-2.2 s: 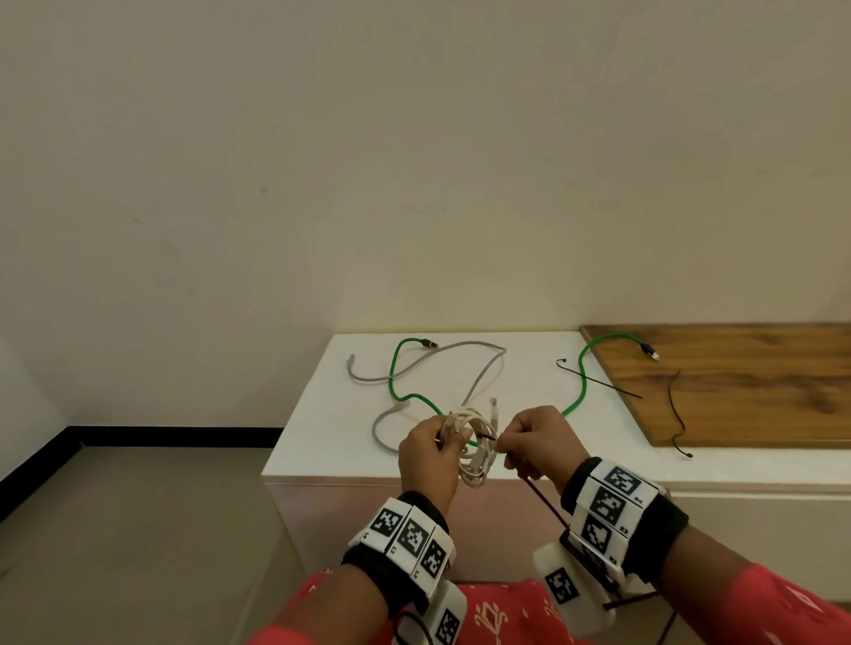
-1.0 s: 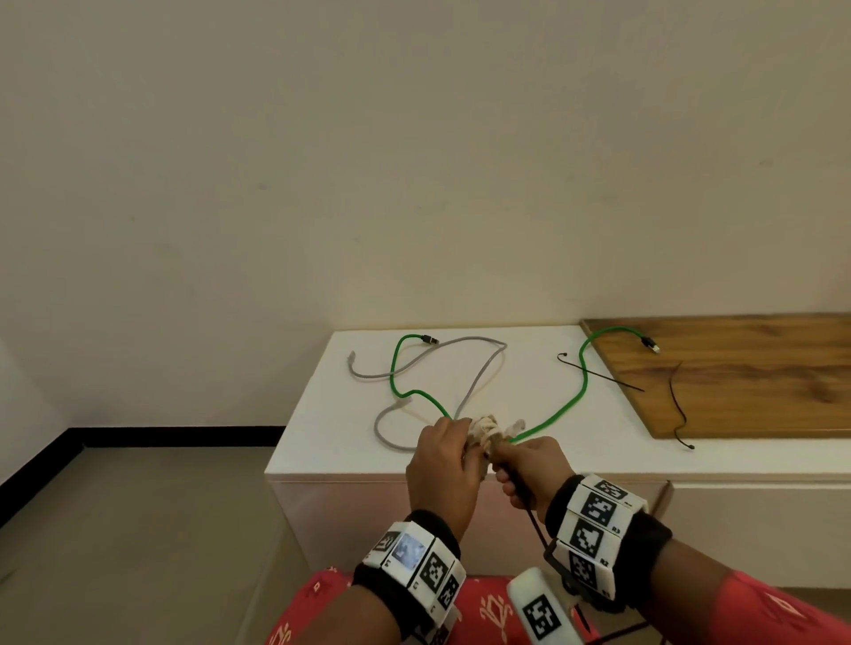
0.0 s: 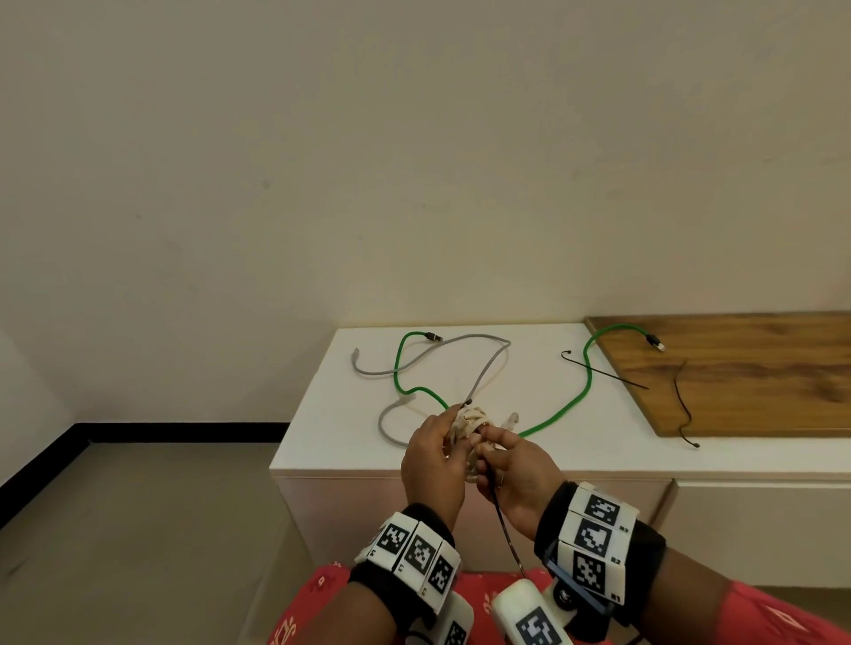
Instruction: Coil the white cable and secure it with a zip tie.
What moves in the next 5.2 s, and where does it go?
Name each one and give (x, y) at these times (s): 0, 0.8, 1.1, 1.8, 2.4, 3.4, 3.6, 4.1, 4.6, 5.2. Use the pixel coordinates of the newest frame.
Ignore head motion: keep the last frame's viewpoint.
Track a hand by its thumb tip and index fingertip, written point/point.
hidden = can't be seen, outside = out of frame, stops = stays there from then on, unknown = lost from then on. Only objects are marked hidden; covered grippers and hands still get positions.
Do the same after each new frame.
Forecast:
white coiled cable: (471, 431) (478, 453) (488, 458) (488, 463) (490, 467) (500, 470) (502, 475) (509, 486) (508, 496) (510, 508)
long black zip tie: (495, 497) (501, 447) (512, 472) (514, 480) (517, 483) (527, 487) (535, 492) (542, 495) (545, 490) (548, 499)
left hand: (471, 432)/(465, 402) (473, 437)/(479, 416) (485, 439)/(493, 417) (491, 444)/(495, 423) (497, 446)/(499, 425) (488, 466)/(505, 432) (493, 469)/(509, 440) (491, 481)/(518, 451) (494, 481)/(519, 453) (508, 490)/(517, 463)
right hand: (479, 450)/(466, 432) (496, 425)/(492, 428) (502, 436)/(510, 450) (503, 439)/(504, 452) (506, 439)/(509, 450) (506, 429)/(496, 432) (509, 429)/(510, 434) (518, 431)/(519, 442) (513, 431)/(516, 441) (508, 446)/(515, 458)

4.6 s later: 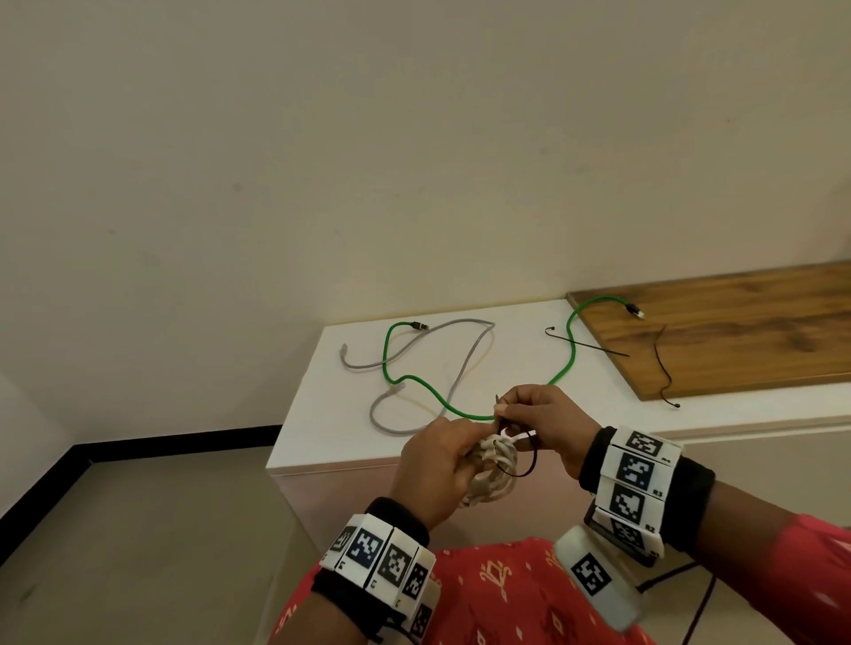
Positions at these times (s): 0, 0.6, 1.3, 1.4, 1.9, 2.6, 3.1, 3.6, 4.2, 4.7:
white coiled cable: (492, 468) (494, 480) (499, 492) (499, 490) (493, 487) (500, 481) (498, 487) (494, 485) (456, 434) (468, 441)
long black zip tie: (527, 459) (530, 468) (521, 423) (521, 412) (506, 391) (486, 366) (508, 369) (467, 377) (365, 376) (377, 380)
left hand: (477, 456)/(500, 427) (490, 462)/(499, 437) (502, 472)/(511, 444) (498, 467)/(507, 444) (496, 460)/(500, 452) (492, 438)/(492, 440) (500, 451)/(507, 439) (476, 429)/(479, 444) (433, 409)/(428, 406) (447, 411)/(441, 411)
right hand: (493, 407)/(496, 415) (490, 421)/(495, 432) (526, 367)/(528, 376) (534, 356)/(533, 367) (489, 398)/(505, 410) (472, 392)/(497, 408) (490, 376)/(506, 393) (470, 399)/(483, 412) (479, 409)/(469, 405) (480, 434)/(473, 431)

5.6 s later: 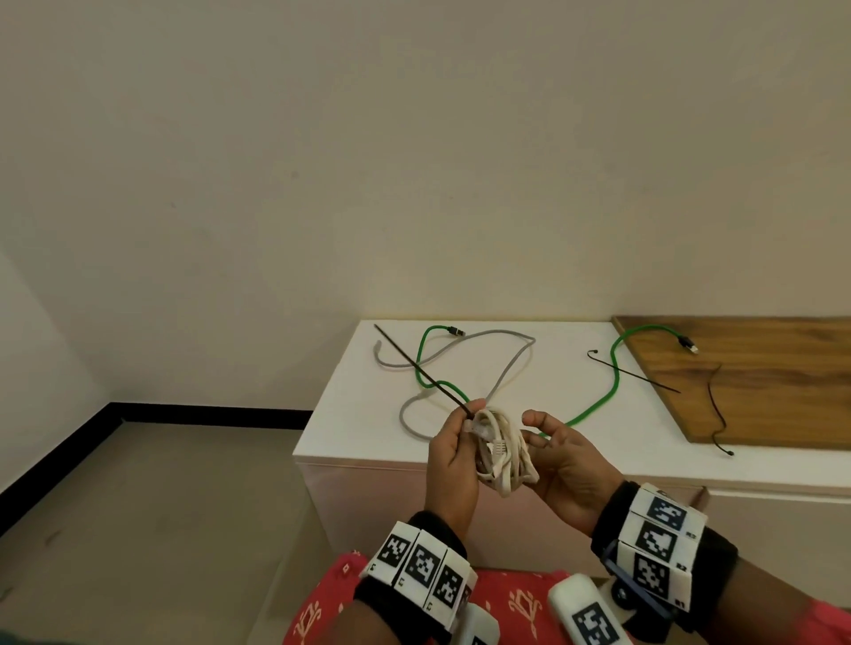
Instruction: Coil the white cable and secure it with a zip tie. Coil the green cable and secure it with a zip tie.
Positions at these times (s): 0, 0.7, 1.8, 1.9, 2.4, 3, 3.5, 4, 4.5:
white coiled cable: (501, 450) (455, 429) (368, 411) stops
long black zip tie: (423, 371) (378, 374) (334, 365) (341, 356) (331, 363) stops
green cable: (564, 426) (564, 426) (564, 426) (564, 426) (559, 409) (532, 309) (542, 385) (515, 422) (520, 446)
hooked black zip tie: (632, 374) (632, 374) (632, 374) (632, 374) (632, 374) (632, 374) (632, 374) (595, 382) (719, 373)
left hand: (465, 417)/(490, 403) (428, 411)/(422, 402) (343, 407)/(341, 395) (350, 402)/(352, 390) (433, 434)/(434, 419) (441, 419)/(446, 396) (450, 366)/(416, 324) (401, 347)/(415, 325) (423, 325)/(424, 326)
right hand: (513, 456)/(519, 421) (463, 432)/(470, 414) (396, 403)/(398, 397) (421, 393)/(416, 390) (472, 382)/(460, 376) (516, 297)/(503, 282) (539, 389)/(535, 377) (615, 406)/(614, 406) (683, 393)/(681, 398)

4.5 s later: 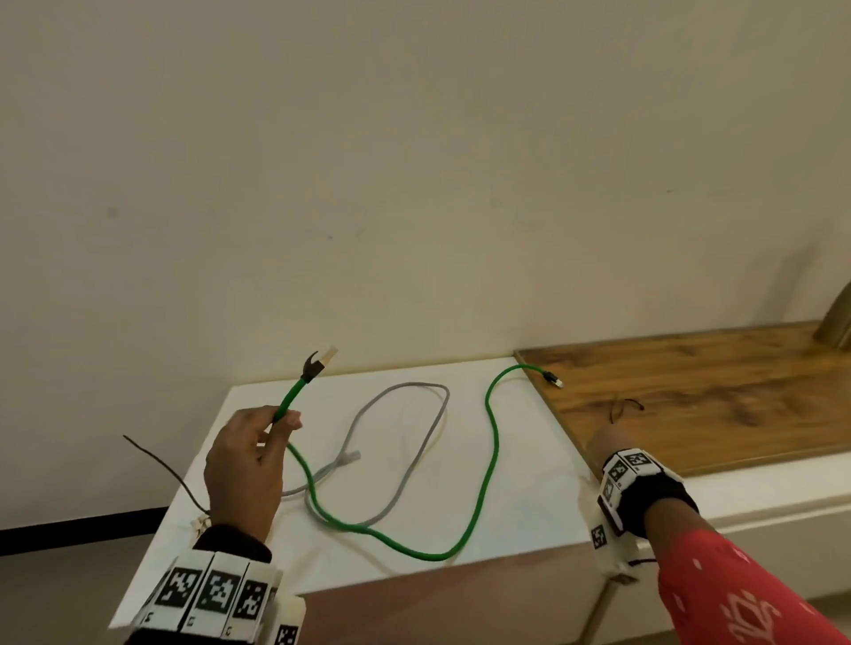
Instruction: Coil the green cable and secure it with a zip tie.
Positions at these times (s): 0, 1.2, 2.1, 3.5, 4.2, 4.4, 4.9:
green cable: (432, 555) (432, 603) (473, 543) (472, 547) (479, 548) (461, 536) (432, 611)
hooked black zip tie: (620, 408) (681, 475) stops
left hand: (292, 416)/(294, 415) (400, 591)/(420, 614) outside (371, 609)/(412, 608) outside/(496, 621) outside (444, 643)/(392, 644)
right hand: (594, 440)/(591, 442) (587, 478)/(537, 462) (459, 545)/(461, 573) (528, 531)/(526, 553) (469, 585)/(465, 576) (433, 641)/(449, 616) (433, 625)/outside

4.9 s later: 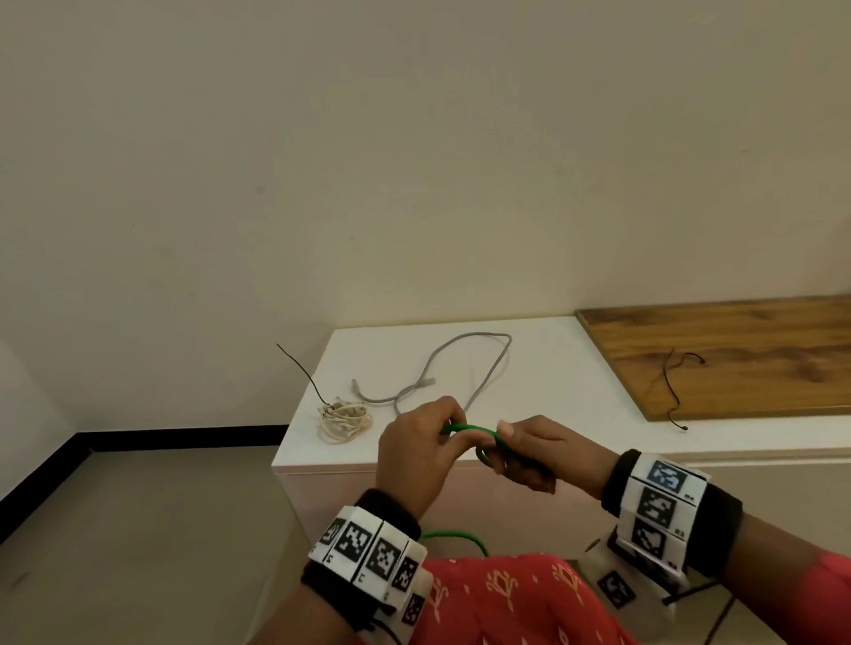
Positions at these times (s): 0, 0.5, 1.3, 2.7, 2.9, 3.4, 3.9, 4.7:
green cable: (489, 446) (539, 386) (538, 390) (539, 428) (540, 470) (521, 477) (516, 488) (501, 430)
left hand: (496, 432)/(463, 439) (455, 441)/(471, 458) (524, 480)/(526, 465) (539, 503)/(528, 495) (541, 477)/(515, 464) (517, 447)/(494, 440) (497, 451)/(512, 449) (489, 415)/(500, 402)
right hand: (490, 418)/(499, 470) (550, 335)/(548, 355) (505, 410)/(515, 411) (514, 380)/(511, 408) (494, 415)/(498, 449) (490, 409)/(495, 468) (497, 417)/(508, 442) (690, 382)/(676, 384)

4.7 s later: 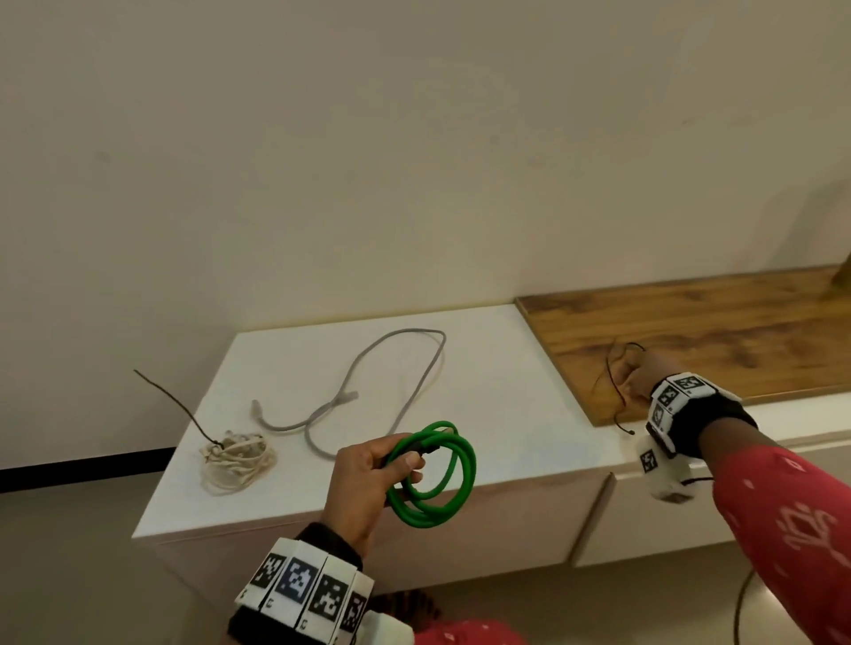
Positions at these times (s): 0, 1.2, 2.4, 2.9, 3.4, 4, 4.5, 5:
green cable: (431, 475) (424, 471) (418, 516) (384, 517) (378, 528) (383, 532) (385, 544) (396, 552)
wavy black zip tie: (618, 390) (567, 382) hidden (512, 537) (388, 530) (396, 501) (399, 531) (395, 537)
left hand: (416, 456)/(428, 437) (407, 454)/(414, 435) (380, 472)/(412, 477) (356, 477)/(377, 479) (350, 494)/(370, 485) (370, 508)/(375, 466) (366, 520)/(374, 473) (372, 522)/(381, 478)
right hand: (638, 382)/(625, 386) (585, 393)/(567, 393) (418, 458)/(404, 439) (449, 478)/(405, 443) (393, 504)/(412, 533) (395, 499)/(389, 526) (413, 528)/(423, 550) (408, 504)/(430, 537)

